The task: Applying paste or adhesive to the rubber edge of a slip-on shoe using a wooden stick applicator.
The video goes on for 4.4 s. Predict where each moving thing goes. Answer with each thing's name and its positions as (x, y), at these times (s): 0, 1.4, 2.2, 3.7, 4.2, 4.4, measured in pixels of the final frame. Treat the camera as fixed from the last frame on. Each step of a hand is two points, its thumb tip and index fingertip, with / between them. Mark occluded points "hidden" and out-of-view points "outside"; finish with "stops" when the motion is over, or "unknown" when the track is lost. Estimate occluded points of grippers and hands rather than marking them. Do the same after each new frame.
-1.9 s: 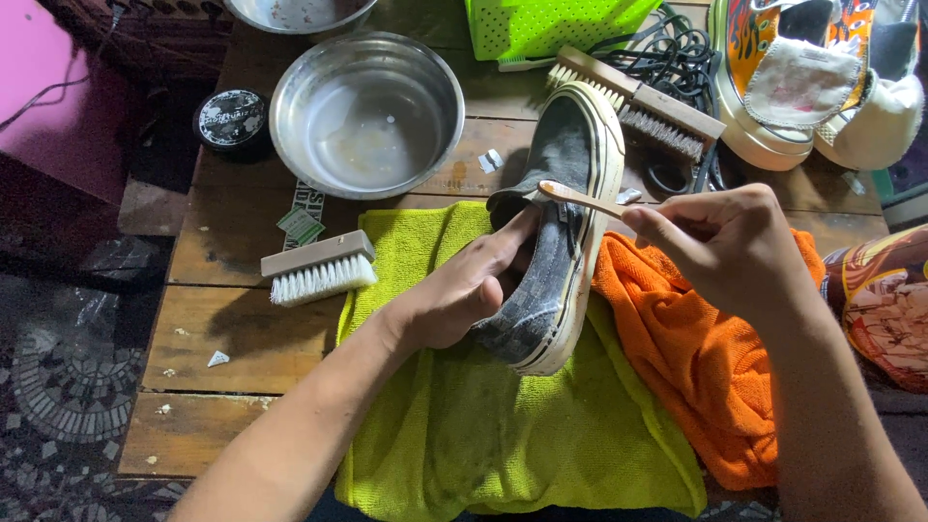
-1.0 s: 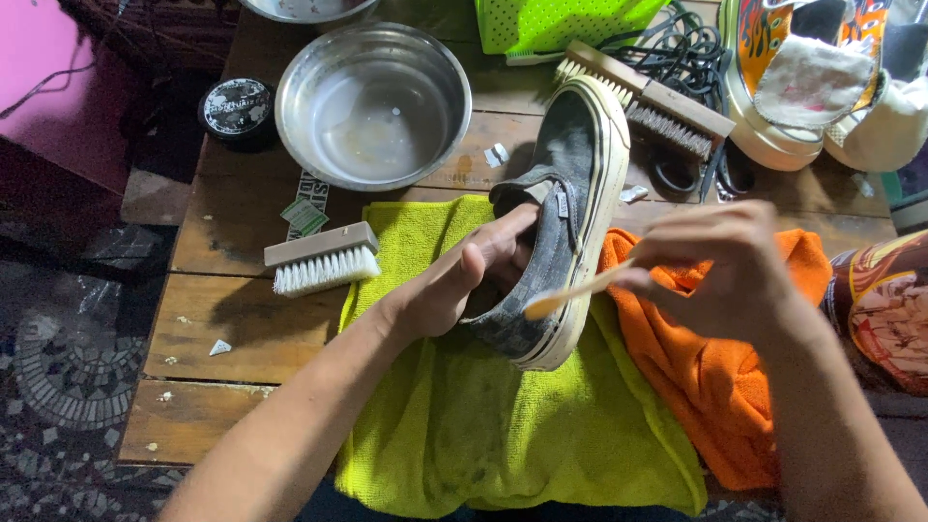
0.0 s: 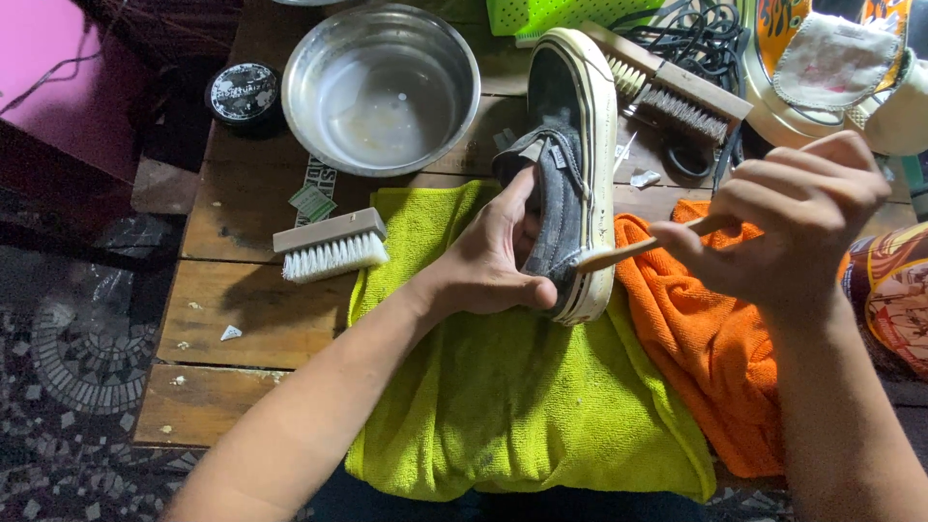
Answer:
wooden toothbrush applicator: (660, 241) (603, 294) (619, 250) (631, 237) (641, 232) (653, 189)
left hand: (549, 298)/(582, 181) (543, 191)/(505, 241) (545, 193)/(512, 243) stops
right hand: (639, 220)/(737, 242) (615, 256)/(666, 288) (651, 221)/(687, 248) (640, 208)/(684, 250) (666, 182)/(678, 235) (676, 164)/(695, 221)

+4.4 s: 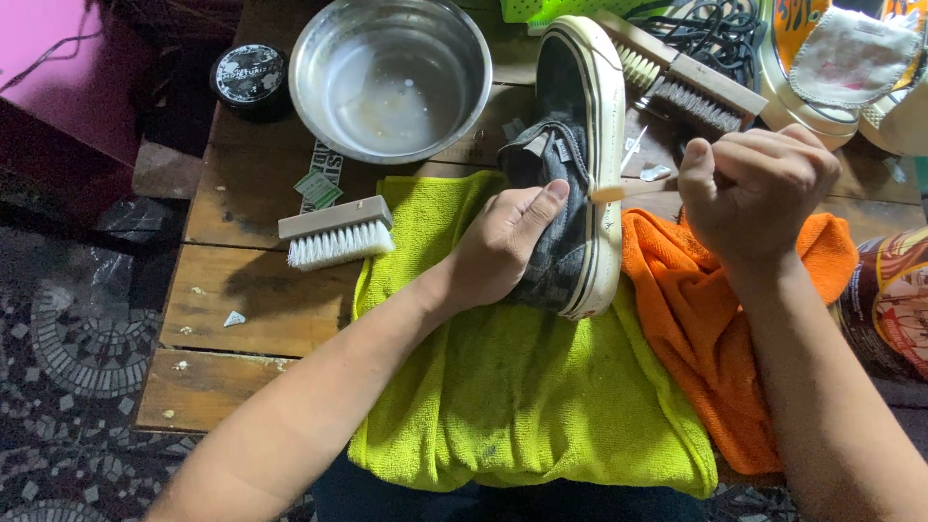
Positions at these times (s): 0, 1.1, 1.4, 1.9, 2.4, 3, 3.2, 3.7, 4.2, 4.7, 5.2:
dark checkered slip-on shoe: (576, 168) (574, 168) (575, 169) (575, 165) (575, 171) (570, 169) (577, 170) (580, 174) (573, 169) (579, 175) (594, 181)
wooden toothbrush applicator: (667, 184) (615, 298) (624, 291) (610, 292) (615, 250) (607, 250) (634, 192) (635, 184) (627, 216) (645, 143) (685, 181)
left hand: (561, 190)/(526, 238) (565, 192)/(528, 238) (566, 192)/(527, 238) (567, 188)/(526, 234) (565, 188)/(528, 237) (546, 179)/(544, 245) (533, 171)/(566, 234) (513, 170)/(610, 216) (525, 192)/(576, 173) (528, 208)/(587, 158) (608, 353)/(617, 192)
right hand: (692, 158)/(708, 218) (626, 274)/(679, 303) (646, 264)/(709, 297) (608, 270)/(669, 284) (630, 226)/(693, 257) (622, 232)/(666, 263) (657, 158)/(691, 221) (660, 150)/(693, 217) (622, 218)/(651, 217) (649, 152)/(662, 148) (700, 157)/(746, 222)

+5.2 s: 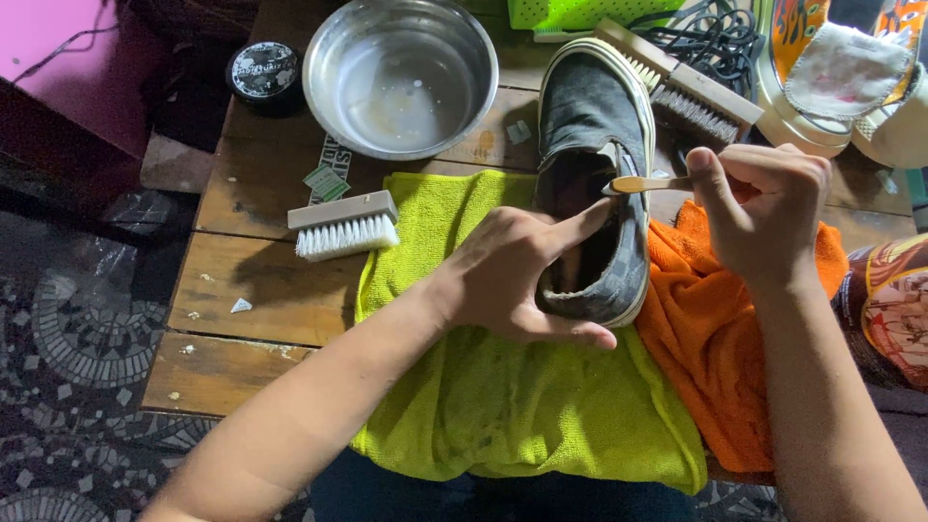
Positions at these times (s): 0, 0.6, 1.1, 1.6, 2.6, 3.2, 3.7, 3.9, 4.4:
dark checkered slip-on shoe: (594, 180) (597, 178) (571, 172) (560, 217) (551, 176) (560, 152) (580, 174) (584, 171) (589, 177)
wooden toothbrush applicator: (682, 183) (693, 193) (637, 123) (469, 116) (488, 136) (456, 200) (550, 231) (698, 271) (679, 311)
left hand: (605, 346)/(616, 192) (602, 320)/(615, 200) (583, 301)/(591, 219) (565, 304)/(546, 252) (571, 305)/(529, 269) (584, 307)/(577, 283) (583, 326)/(597, 259) (595, 322)/(592, 263) (602, 317)/(578, 281)
right hand: (697, 159)/(740, 223) (695, 168)/(738, 219) (652, 147)/(650, 144) (529, 133)/(550, 138) (525, 150)/(526, 162) (510, 217)/(521, 217) (588, 226)/(570, 219) (706, 267)/(706, 271) (697, 312)/(690, 312)

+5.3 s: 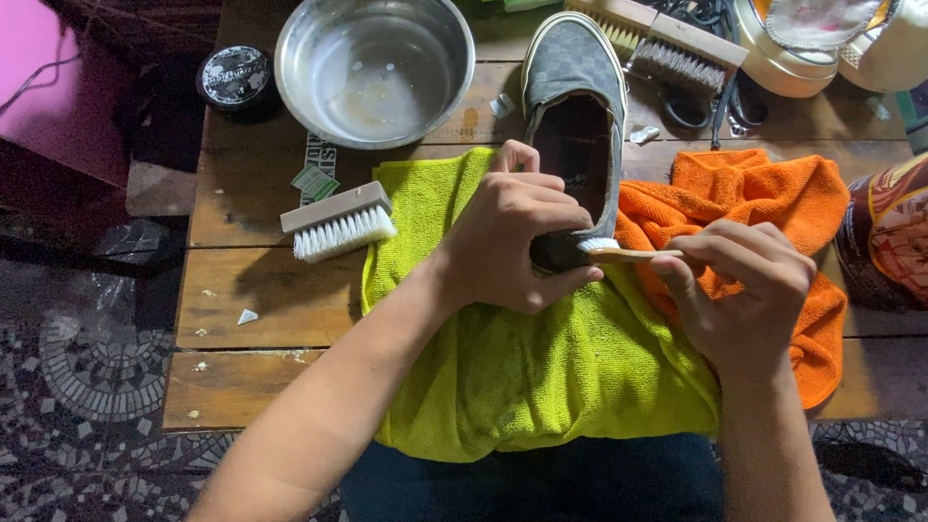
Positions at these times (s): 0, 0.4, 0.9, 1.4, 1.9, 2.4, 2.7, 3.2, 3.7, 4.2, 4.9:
wooden toothbrush applicator: (658, 255) (641, 252) (639, 252) (652, 244) (613, 253) (640, 260) (617, 261) (643, 235) (601, 252) (642, 234) (642, 252)
left hand: (601, 274)/(580, 250) (598, 274)/(582, 251) (578, 279)/(561, 258) (575, 281)/(561, 257) (585, 278)/(564, 258) (582, 282)/(561, 262) (573, 282)/(567, 255) (568, 283)/(557, 251) (567, 279)/(557, 252) (565, 278)/(564, 248) (598, 271)/(582, 245)
right hand: (653, 252)/(669, 263) (630, 249)/(644, 258) (631, 257)/(638, 257) (642, 242)/(643, 244) (603, 252)/(612, 253) (632, 261)/(640, 256) (603, 265)/(612, 263) (633, 232)/(632, 224) (589, 257)/(600, 252) (638, 229)/(642, 234) (634, 249)/(646, 254)

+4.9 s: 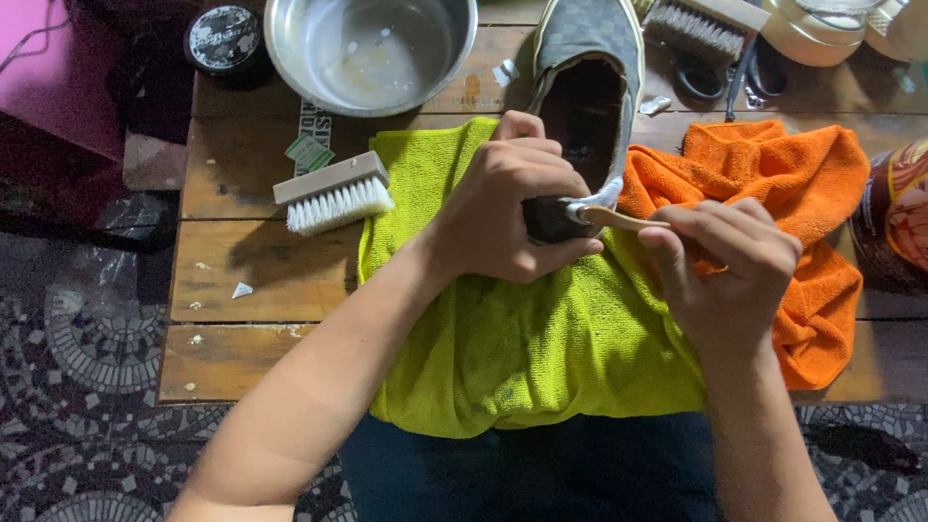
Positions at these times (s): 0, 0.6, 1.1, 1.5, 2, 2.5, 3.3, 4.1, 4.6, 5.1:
dark checkered slip-on shoe: (584, 109) (581, 112) (580, 116) (578, 116) (580, 116) (580, 111) (577, 111) (592, 102) (602, 99) (617, 102)
wooden toothbrush applicator: (648, 226) (617, 250) (615, 244) (632, 228) (593, 256) (590, 257) (614, 249) (625, 217) (656, 197) (627, 216)
left hand: (601, 245)/(585, 218) (587, 249)/(559, 225) (551, 215)/(524, 229) (539, 154)/(545, 226) (553, 166)/(534, 219) (541, 229)/(546, 231) (543, 233)/(534, 234) (551, 211)/(539, 224) (563, 250)/(541, 228) (566, 260)/(557, 231)
right hand: (640, 223)/(652, 228) (607, 253)/(636, 262) (600, 249)/(627, 239) (622, 234)/(656, 237) (573, 260)/(606, 260) (572, 261)/(609, 260) (601, 249)/(647, 262) (617, 215)/(657, 218) (648, 201)/(680, 199) (615, 220)/(642, 218)

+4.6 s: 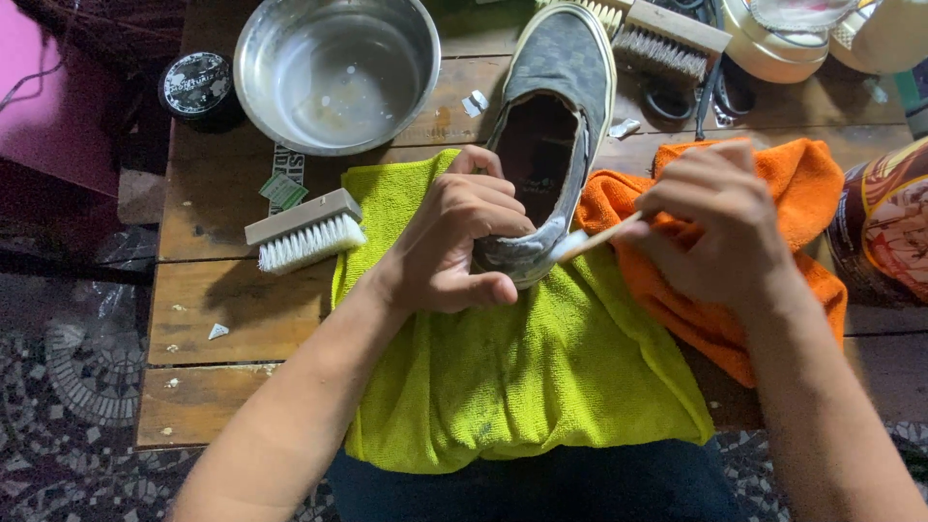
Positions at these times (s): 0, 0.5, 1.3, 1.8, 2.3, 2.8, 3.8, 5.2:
wooden toothbrush applicator: (621, 226) (592, 247) (600, 238) (619, 204) (607, 227) (596, 234) (590, 225) (602, 231)
left hand: (505, 299)/(503, 265) (510, 309)/(520, 266) (505, 267)/(528, 259) (499, 225)/(547, 234) (489, 222)/(544, 234) (478, 224)/(536, 239) (485, 230)/(554, 231) (496, 242)/(566, 233)
right hand: (611, 231)/(645, 227) (578, 252)/(607, 247) (594, 244)/(629, 242) (616, 205)/(651, 225) (599, 233)/(643, 253) (597, 235)/(614, 249) (582, 234)/(618, 245) (600, 249)/(630, 265)

